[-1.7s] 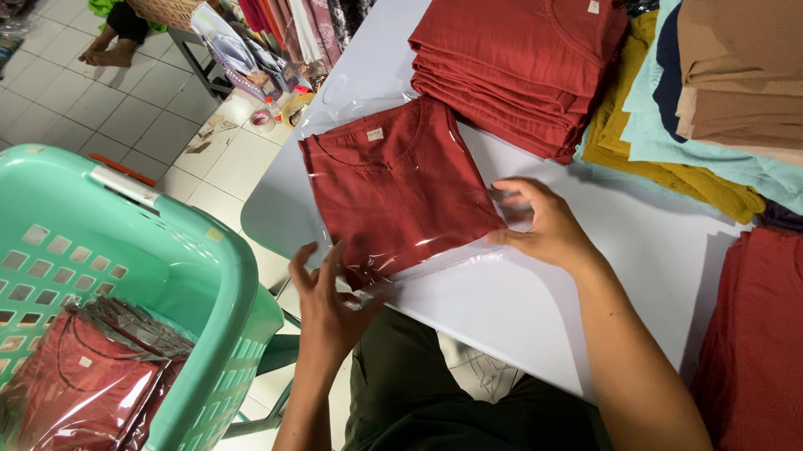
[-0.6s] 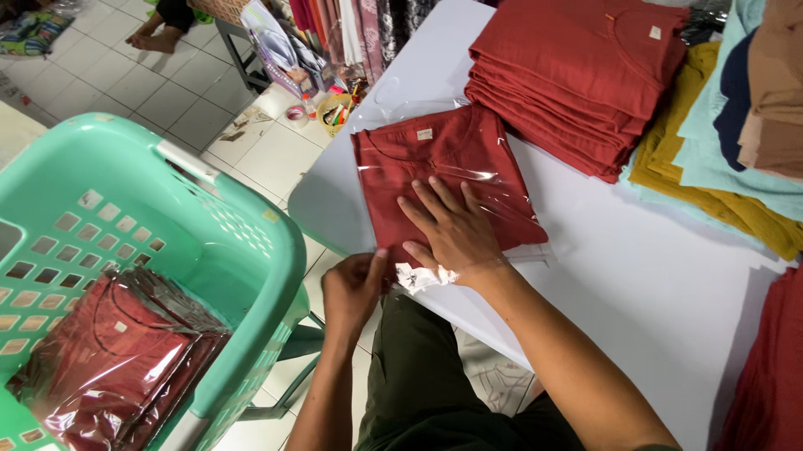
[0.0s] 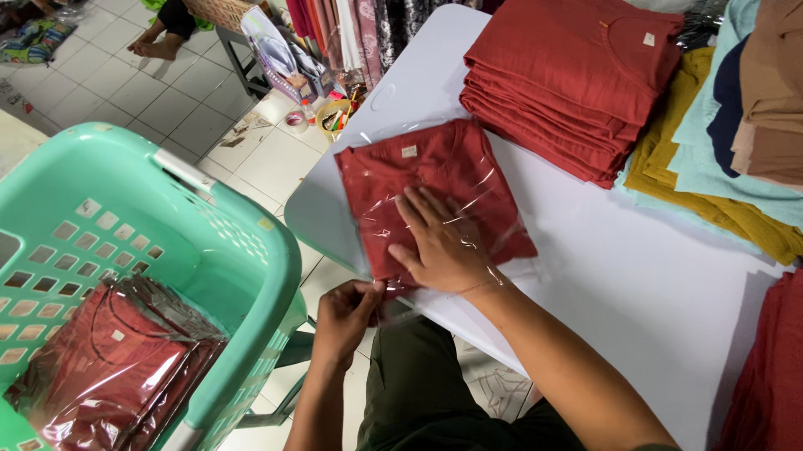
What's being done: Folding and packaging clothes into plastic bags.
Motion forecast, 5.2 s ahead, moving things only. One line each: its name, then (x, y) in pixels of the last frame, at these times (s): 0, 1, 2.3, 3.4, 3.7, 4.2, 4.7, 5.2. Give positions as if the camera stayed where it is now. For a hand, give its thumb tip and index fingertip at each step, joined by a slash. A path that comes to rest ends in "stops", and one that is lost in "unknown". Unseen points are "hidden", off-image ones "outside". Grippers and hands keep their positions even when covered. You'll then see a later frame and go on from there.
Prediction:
left hand: (384, 284)/(386, 296) (390, 277)/(390, 291) (371, 245)/(378, 249) (364, 256)/(383, 261) (365, 259)/(382, 259) (375, 264)/(376, 253) (369, 271)/(371, 260) (407, 279)/(365, 255)
right hand: (393, 252)/(395, 199) (362, 197)/(362, 156) (409, 183)/(438, 150) (405, 196)/(431, 140) (406, 201)/(422, 146) (420, 201)/(467, 155) (424, 249)/(421, 200) (525, 280)/(523, 284)

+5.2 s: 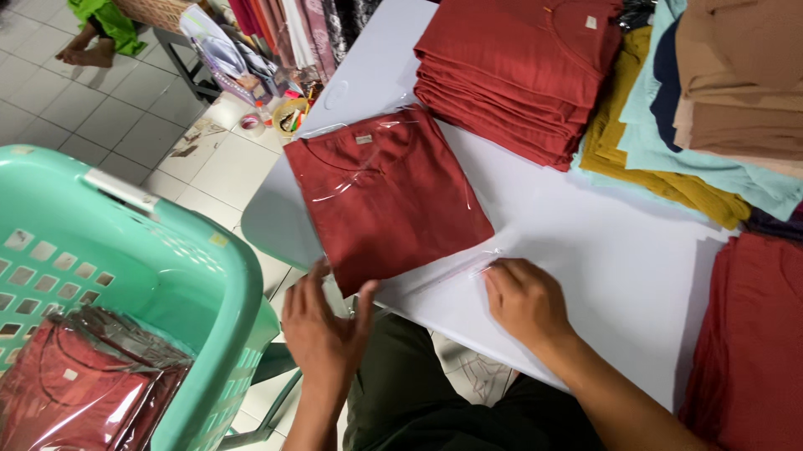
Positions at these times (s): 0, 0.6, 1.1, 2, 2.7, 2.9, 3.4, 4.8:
red shirt in clear plastic bag: (391, 200) (389, 197) (395, 194) (403, 199) (400, 205) (398, 203) (384, 205) (414, 211)
left hand: (374, 282)/(328, 262) (469, 244)/(472, 224) (473, 222)/(479, 220) (487, 275)/(478, 225) (460, 164)/(450, 122) (393, 190)/(363, 154) (377, 214)/(352, 177) (336, 243)/(325, 235)
right hand: (493, 270)/(491, 274) (504, 233)/(501, 220) (507, 233)/(502, 222) (510, 256)/(501, 253) (527, 248)/(508, 209) (481, 212)/(477, 174) (381, 198)/(388, 149) (467, 155)/(463, 158)

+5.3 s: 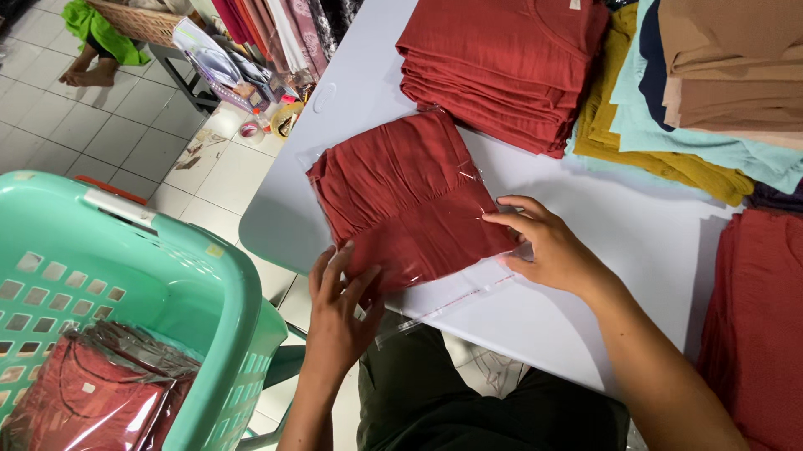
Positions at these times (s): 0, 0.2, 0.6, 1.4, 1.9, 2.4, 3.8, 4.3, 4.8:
red shirt in clear plastic bag: (409, 200) (408, 201) (390, 196) (369, 170) (368, 171) (374, 183) (370, 187) (376, 185) (376, 181)
thin adhesive backing strip: hidden hidden hidden hidden hidden hidden (433, 274) (431, 274) (442, 260)
left hand: (380, 290)/(379, 267) (389, 294)/(386, 269) (367, 280)/(378, 262) (350, 253)/(356, 242) (341, 276)/(353, 254) (355, 301)/(362, 312) (351, 311)/(360, 316) stops
right hand: (505, 260)/(484, 218) (505, 246)/(487, 220) (481, 239)/(457, 227) (453, 198)/(455, 205) (472, 195)/(459, 198) (404, 264)/(398, 261) (381, 304)/(390, 308) (461, 266)/(462, 272) (502, 253)/(509, 261)

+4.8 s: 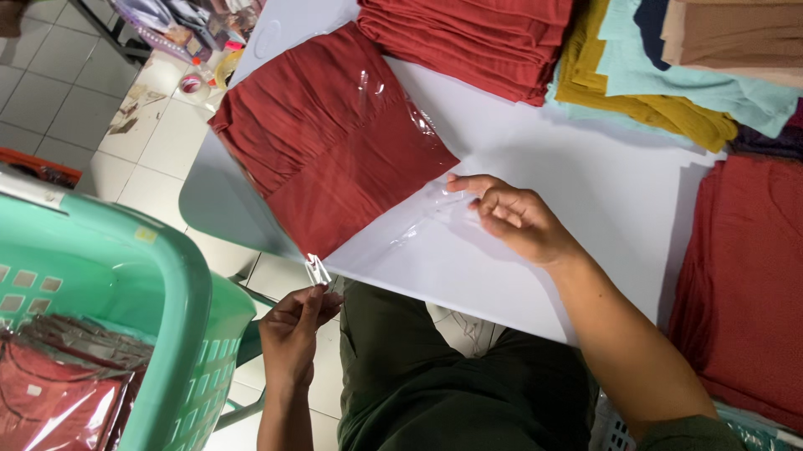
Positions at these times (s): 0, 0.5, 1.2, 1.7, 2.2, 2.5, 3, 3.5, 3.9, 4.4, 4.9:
red shirt in clear plastic bag: (334, 140) (334, 141) (331, 142) (333, 152) (333, 152) (333, 152) (333, 147) (340, 155) (332, 153) (338, 156) (329, 159)
thin adhesive backing strip: (414, 229) (429, 228) (562, 205) (715, 432) hidden hidden hidden hidden hidden hidden hidden
right hand: (481, 219)/(489, 228) (487, 199)/(486, 193) (602, 208)/(593, 216) outside/(764, 450) outside/(748, 417) (656, 312)/(657, 314) (468, 176)/(459, 179) (469, 193)/(466, 200) (456, 165)/(454, 165) (449, 171)/(456, 159) (416, 173)/(414, 153)

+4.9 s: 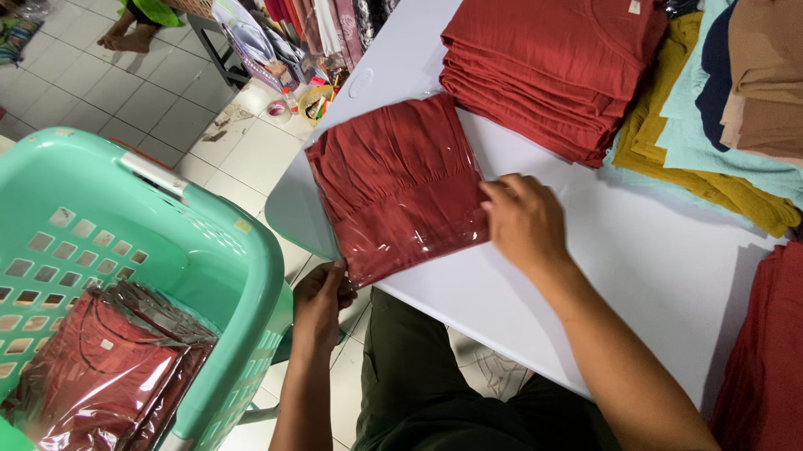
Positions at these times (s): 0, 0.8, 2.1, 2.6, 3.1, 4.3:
red shirt in clear plastic bag: (399, 188) (449, 221) (438, 242) (441, 249) (279, 288) (105, 367)
left hand: (343, 261)/(349, 273) (370, 207)/(357, 208) (358, 308)/(339, 299) (364, 286)/(366, 284) (135, 384)/(151, 381) (56, 406)/(25, 401)
right hand: (477, 210)/(478, 193) (528, 177)/(522, 185) (447, 185)/(501, 204) (461, 207)/(476, 176) (260, 237)/(263, 204) (97, 357)/(75, 322)

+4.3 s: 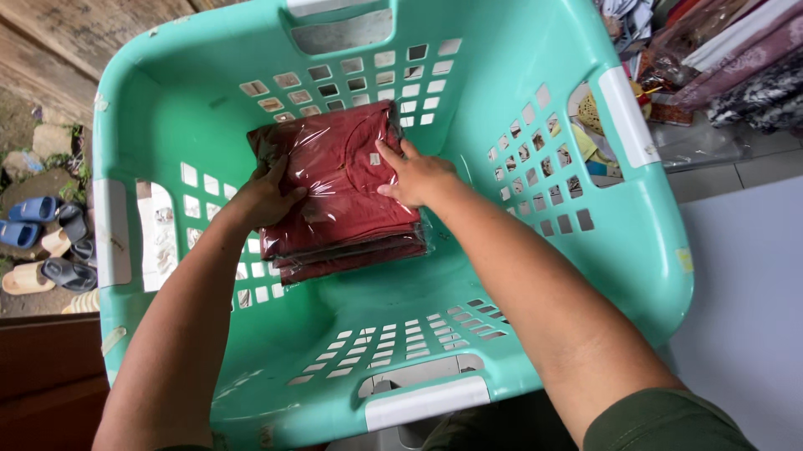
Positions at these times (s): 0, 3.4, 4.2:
left hand: (308, 187)/(285, 157) outside outside
right hand: (379, 191)/(381, 143) outside unknown

